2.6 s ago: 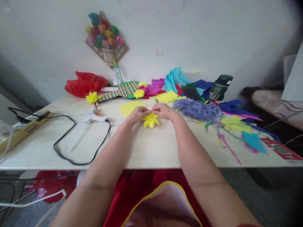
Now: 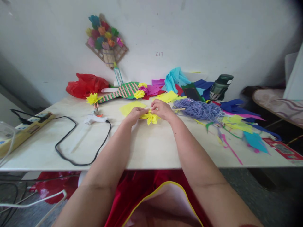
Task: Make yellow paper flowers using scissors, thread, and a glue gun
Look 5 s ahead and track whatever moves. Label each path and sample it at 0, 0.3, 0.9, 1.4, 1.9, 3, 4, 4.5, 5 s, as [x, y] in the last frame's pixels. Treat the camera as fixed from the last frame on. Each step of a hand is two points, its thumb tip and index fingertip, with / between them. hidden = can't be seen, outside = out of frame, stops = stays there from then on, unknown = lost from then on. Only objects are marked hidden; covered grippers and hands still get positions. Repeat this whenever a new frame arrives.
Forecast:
left hand: [151, 111]/[147, 115] [151, 110]/[147, 114] [151, 110]/[148, 113] [150, 109]/[147, 113] [149, 109]/[147, 113] [150, 109]/[148, 112] [149, 111]/[149, 108] [149, 111]/[148, 111] [148, 110]/[147, 106]
right hand: [152, 111]/[152, 112] [154, 110]/[152, 112] [153, 110]/[152, 112] [155, 105]/[154, 105] [155, 109]/[157, 109] [153, 110]/[151, 109] [153, 108]/[150, 107] stops

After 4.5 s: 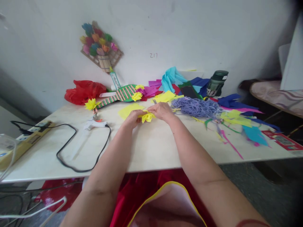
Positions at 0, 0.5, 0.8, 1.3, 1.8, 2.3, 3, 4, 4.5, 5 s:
left hand: [147, 113]/[146, 113] [147, 112]/[145, 108] [147, 112]/[145, 108] [138, 108]/[144, 106] [140, 108]/[141, 106] [142, 115]/[142, 114] [139, 107]/[140, 107] [146, 111]/[144, 115] [147, 113]/[145, 116] [148, 113]/[146, 115]

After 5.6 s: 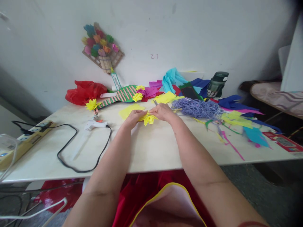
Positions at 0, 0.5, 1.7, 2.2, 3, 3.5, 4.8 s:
yellow paper flower: [148, 119] [149, 119] [148, 117] [148, 117] [148, 115] [148, 112] [129, 98]
left hand: [148, 112]/[147, 116] [149, 114]/[146, 116] [147, 112]/[148, 112] [148, 114]/[148, 113] [148, 114]/[146, 111] [147, 113]/[145, 108] [126, 97]/[122, 96]
right hand: [151, 113]/[149, 113] [151, 113]/[150, 114] [151, 112]/[149, 112] [151, 111]/[151, 113] [150, 110]/[147, 108] [152, 109]/[152, 109] [155, 113]/[156, 113]

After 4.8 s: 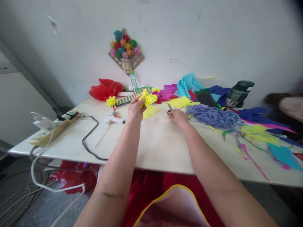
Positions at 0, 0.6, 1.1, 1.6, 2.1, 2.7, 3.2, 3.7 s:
yellow paper flower: [148, 98] [98, 107] [76, 104] [148, 104] [158, 117] [158, 118] [158, 117] [153, 112]
white hot glue gun: [115, 119] [113, 120] [116, 113] [171, 95] [168, 104] [164, 106] [166, 105] [168, 107]
left hand: [146, 97]/[142, 96] [94, 109]/[90, 109] [75, 107]/[68, 106] [146, 107]/[143, 105] [159, 115]/[157, 113] [160, 116]/[157, 114] [157, 113]/[156, 113] [151, 109]/[150, 110]
right hand: [169, 115]/[169, 116] [123, 125]/[119, 119] [122, 116]/[122, 114] [164, 103]/[166, 105] [163, 111]/[164, 110] [160, 114]/[161, 112] [161, 112]/[162, 111] [162, 112]/[165, 115]

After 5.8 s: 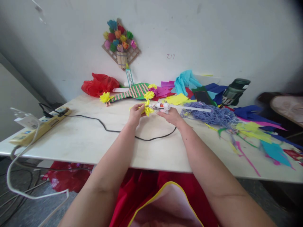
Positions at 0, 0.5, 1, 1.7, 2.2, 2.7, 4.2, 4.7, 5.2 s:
yellow paper flower: [148, 108] [147, 107] [140, 103] [143, 103] [148, 106] [154, 110] [155, 109] [154, 110] [153, 115]
white hot glue gun: [162, 107] [164, 105] [164, 104] [159, 113] [159, 113] [160, 114] hidden hidden hidden
left hand: [146, 105]/[145, 105] [144, 105]/[143, 104] [137, 101]/[135, 101] [140, 102]/[138, 101] [144, 103]/[143, 103] [152, 108]/[150, 106] [153, 110]/[152, 106] [152, 108]/[151, 108] [151, 108]/[148, 103]
right hand: [157, 112]/[161, 112] [159, 110]/[162, 111] [161, 110]/[165, 108] [161, 116]/[160, 112] [163, 116]/[162, 110] [164, 108]/[164, 106] [159, 109]/[159, 105] [159, 110]/[159, 104] [158, 112]/[155, 105]

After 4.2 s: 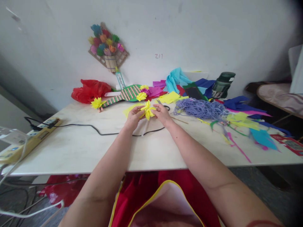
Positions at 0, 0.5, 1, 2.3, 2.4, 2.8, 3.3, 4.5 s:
yellow paper flower: [148, 110] [147, 111] [146, 116] stops
right hand: [151, 110]/[152, 105] [152, 111]/[152, 104] [151, 113]/[147, 106] [151, 112]/[149, 110] [150, 112]/[149, 111] [147, 111]/[146, 111] [147, 110]/[148, 111] [146, 109]/[146, 110]

